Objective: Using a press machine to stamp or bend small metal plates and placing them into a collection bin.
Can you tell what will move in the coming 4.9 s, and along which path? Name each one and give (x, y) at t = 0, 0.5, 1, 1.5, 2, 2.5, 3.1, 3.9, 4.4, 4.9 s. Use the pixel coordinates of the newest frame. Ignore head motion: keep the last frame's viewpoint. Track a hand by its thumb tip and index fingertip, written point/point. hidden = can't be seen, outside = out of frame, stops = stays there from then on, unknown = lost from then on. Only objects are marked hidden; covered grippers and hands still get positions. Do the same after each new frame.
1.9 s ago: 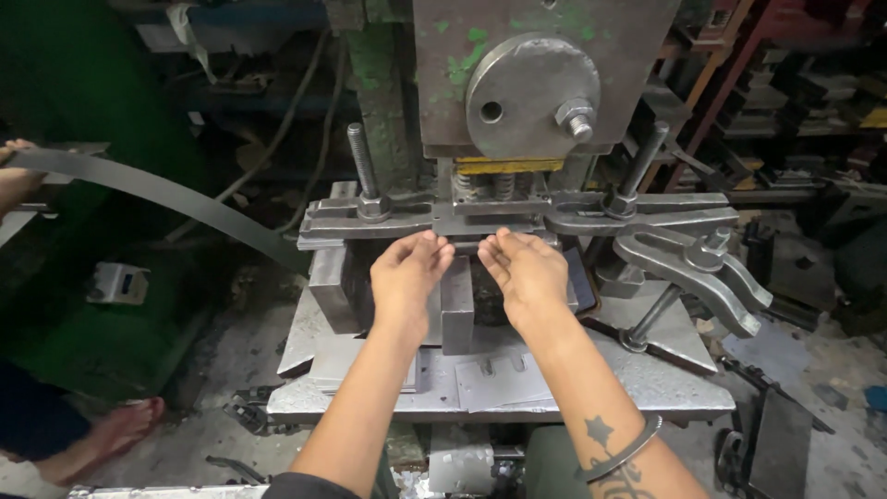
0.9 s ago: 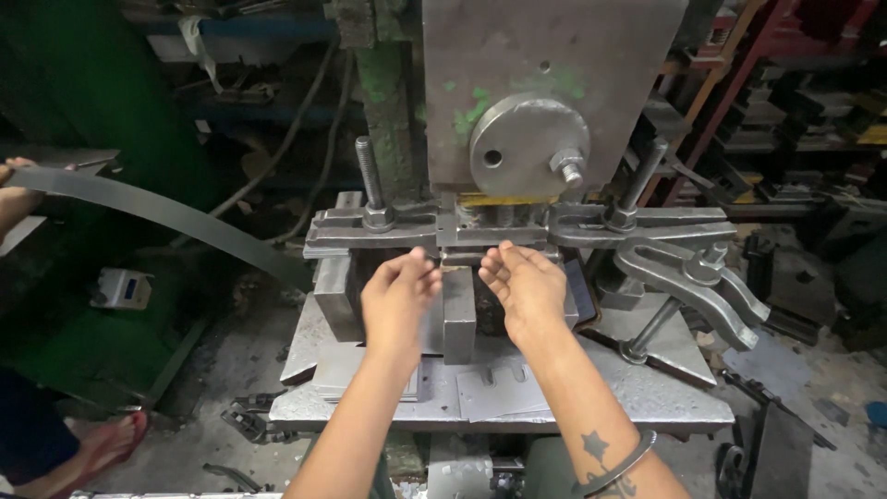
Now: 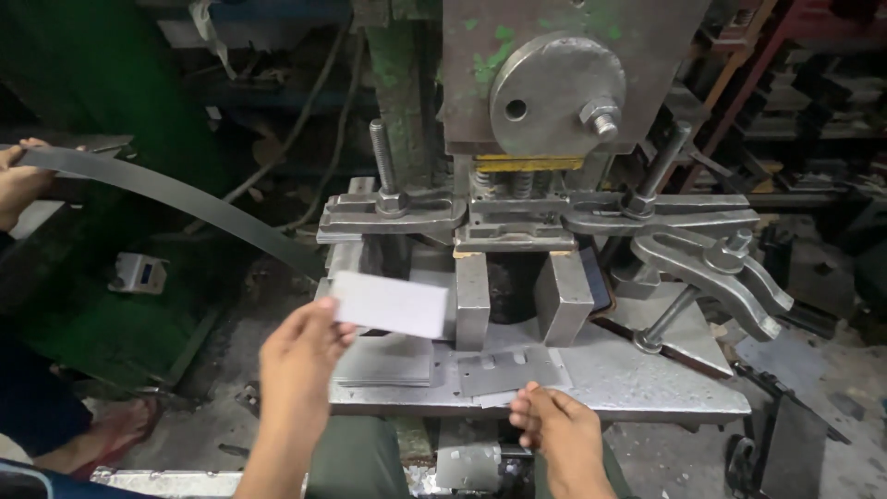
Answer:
small rectangular metal plate: (389, 305) (496, 228) (502, 223) (506, 220) (515, 234) (500, 226) (503, 222) (500, 222) (506, 220) (516, 368)
left hand: (326, 306)/(340, 302) (448, 234)/(450, 232) (455, 237)/(458, 235) (459, 235)/(459, 234) (476, 262)/(475, 272) (445, 239)/(436, 233) (450, 235)/(448, 235) (452, 230)/(451, 234) (448, 240)/(449, 251) (342, 373)/(331, 364)
right hand: (535, 388)/(523, 393) (523, 250)/(519, 248) (529, 234)/(522, 238) (524, 236)/(519, 240) (517, 242)/(519, 244) (518, 242)/(530, 242) (526, 236)/(527, 238) (526, 234)/(522, 238) (526, 227)/(520, 234) (543, 389)/(532, 389)

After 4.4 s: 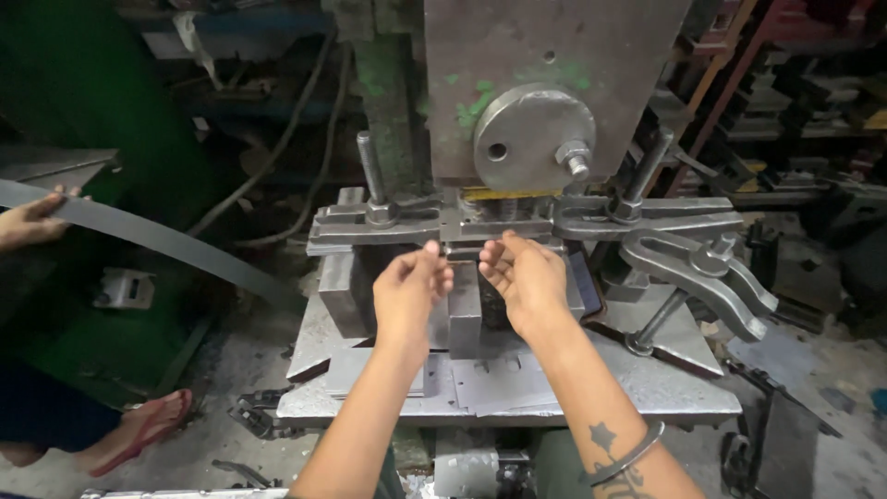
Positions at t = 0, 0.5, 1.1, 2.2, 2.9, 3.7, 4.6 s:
small rectangular metal plate: (491, 226) (506, 373) (504, 382) (497, 383) stops
small rectangular metal plate: (356, 369) (356, 369) (353, 376) (482, 233) (485, 229) (479, 221) (482, 232)
left hand: (434, 248)/(435, 258) (333, 386)/(322, 377) (292, 378)/(310, 398) (428, 245)/(433, 246) (432, 242)/(437, 250) (444, 283)/(454, 283) (437, 249)/(441, 248)
right hand: (511, 232)/(505, 239) (534, 392)/(524, 393) (532, 399)/(518, 412) (511, 242)/(508, 246) (514, 238)/(510, 247) (470, 246)/(471, 239) (516, 249)/(520, 251)

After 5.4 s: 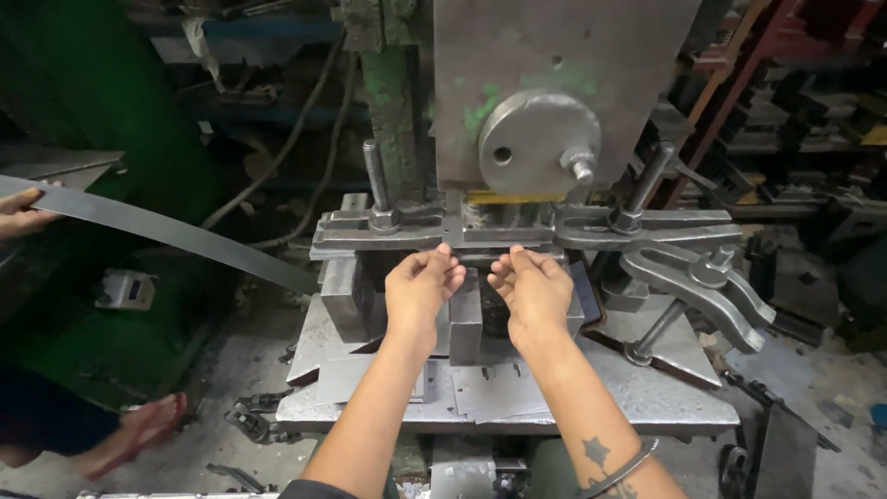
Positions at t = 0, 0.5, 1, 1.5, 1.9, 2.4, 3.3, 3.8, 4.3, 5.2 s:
small rectangular metal plate: (493, 231) (497, 267) (507, 386) (498, 391) stops
small rectangular metal plate: (349, 378) (349, 378) (362, 381) (483, 272) (492, 238) (491, 238) (484, 270) (487, 235) (493, 235) (492, 273)
left hand: (445, 248)/(446, 255) (358, 350)/(350, 339) (315, 377)/(322, 378) (431, 272)/(437, 276) (444, 250)/(443, 250) (444, 253)/(446, 253) (450, 279)/(459, 282) (436, 252)/(441, 253) (443, 252)/(445, 257) (342, 376)/(328, 361)
right hand: (520, 246)/(521, 251) (518, 285)/(509, 287) (527, 402)/(516, 412) (510, 291)/(504, 292) (516, 248)/(515, 251) (518, 250)/(514, 256) (517, 276)/(522, 280) (513, 246)/(513, 251) (518, 247)/(518, 253) (520, 296)/(512, 299)

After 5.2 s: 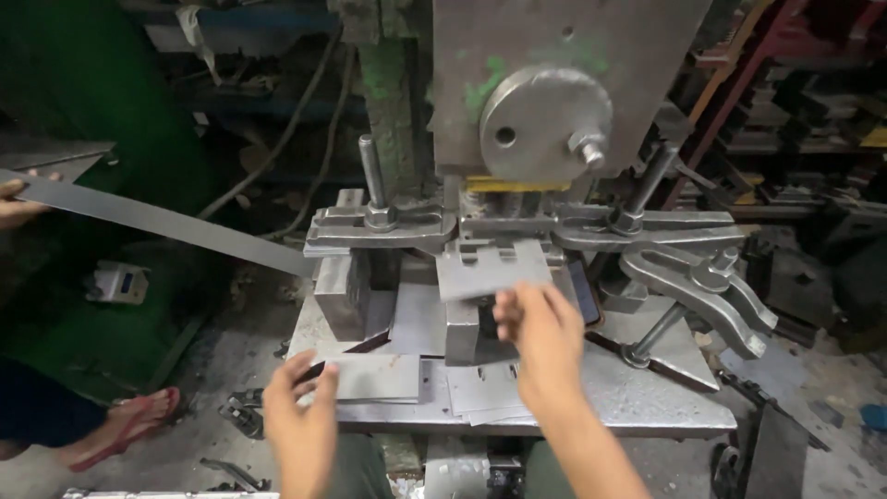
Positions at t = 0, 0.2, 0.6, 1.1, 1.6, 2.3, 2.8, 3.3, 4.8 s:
small rectangular metal plate: (493, 270) (508, 367) (499, 387) stops
small rectangular metal plate: (371, 376) (371, 376) (357, 376) (380, 338) (495, 239) (498, 234) (491, 253) (497, 252) (505, 311)
left hand: (340, 371)/(327, 355) (327, 388)/(323, 381) (299, 382)/(307, 382) (310, 349)/(325, 344) (439, 249)/(444, 252) (445, 248)/(446, 251) (456, 269)/(466, 281) (448, 263)/(457, 264) (318, 382)/(294, 381)
right hand: (521, 294)/(513, 297) (538, 384)/(529, 390) (532, 409)/(521, 420) (515, 396)/(501, 398) (518, 254)/(518, 257) (520, 246)/(518, 251) (496, 272)/(497, 259) (522, 259)/(522, 265) (530, 329)/(521, 335)

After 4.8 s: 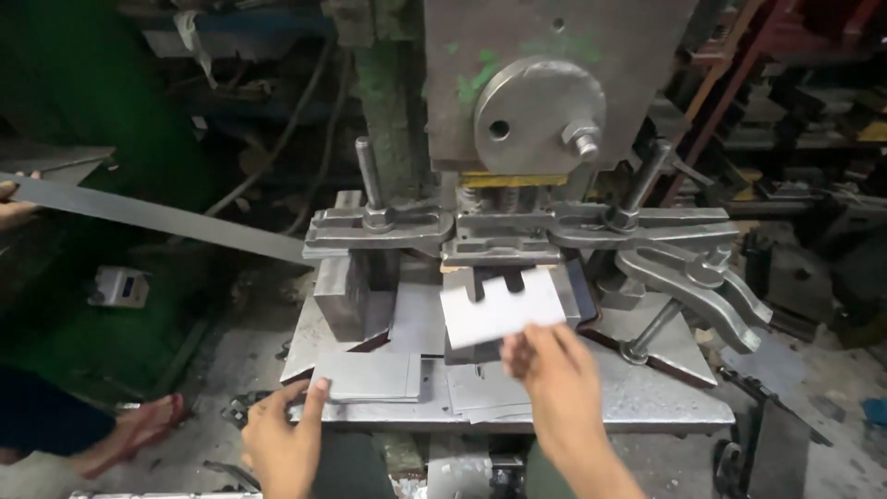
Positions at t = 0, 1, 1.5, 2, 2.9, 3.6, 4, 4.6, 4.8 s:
small rectangular metal plate: (502, 308) (497, 401) stops
small rectangular metal plate: (363, 376) (484, 262) (485, 252) (485, 254) (506, 284) (487, 252) stops
left hand: (321, 384)/(298, 384) (437, 278)/(444, 278) (443, 277)/(447, 278) (445, 277)/(448, 280) (462, 346)/(467, 339) (437, 273)/(437, 272) (442, 275)/(443, 277) (441, 273)/(444, 284) (434, 287)/(439, 297)
right hand: (528, 325)/(520, 331) (509, 285)/(507, 288) (513, 275)/(510, 280) (512, 275)/(504, 282) (500, 313)/(503, 302) (510, 271)/(507, 275) stops

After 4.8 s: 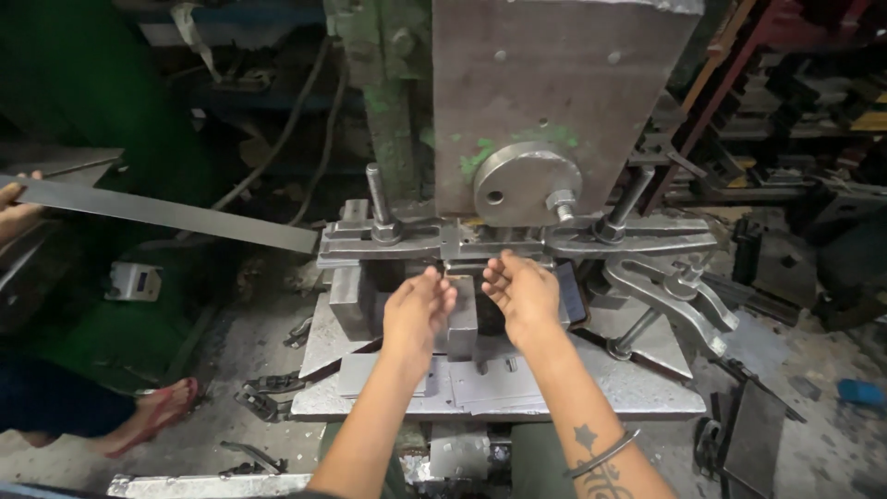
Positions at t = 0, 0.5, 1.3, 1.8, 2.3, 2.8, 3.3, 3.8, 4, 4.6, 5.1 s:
small rectangular metal plate: (485, 243) (500, 360) (491, 378) stops
small rectangular metal plate: (362, 373) (362, 373) (360, 371) (376, 330) (479, 252) (485, 243) (486, 240) (488, 237) (489, 252) (480, 244) (481, 235)
left hand: (431, 270)/(437, 280) (332, 376)/(329, 379) (304, 374)/(310, 381) (317, 350)/(330, 346) (440, 270)/(439, 264) (441, 259)/(441, 260) (443, 260)/(442, 258) (444, 256)/(447, 256) (454, 272)/(459, 276) (443, 257)/(448, 259) (439, 256)/(442, 255)
right hand: (509, 252)/(506, 260) (532, 380)/(525, 380) (512, 396)/(503, 400) (492, 377)/(480, 371) (501, 267)/(499, 267) (502, 255)/(500, 259) (501, 256)/(498, 260) (491, 262)/(494, 267) (482, 277)/(480, 263) (502, 256)/(504, 260) (499, 249)/(501, 254)

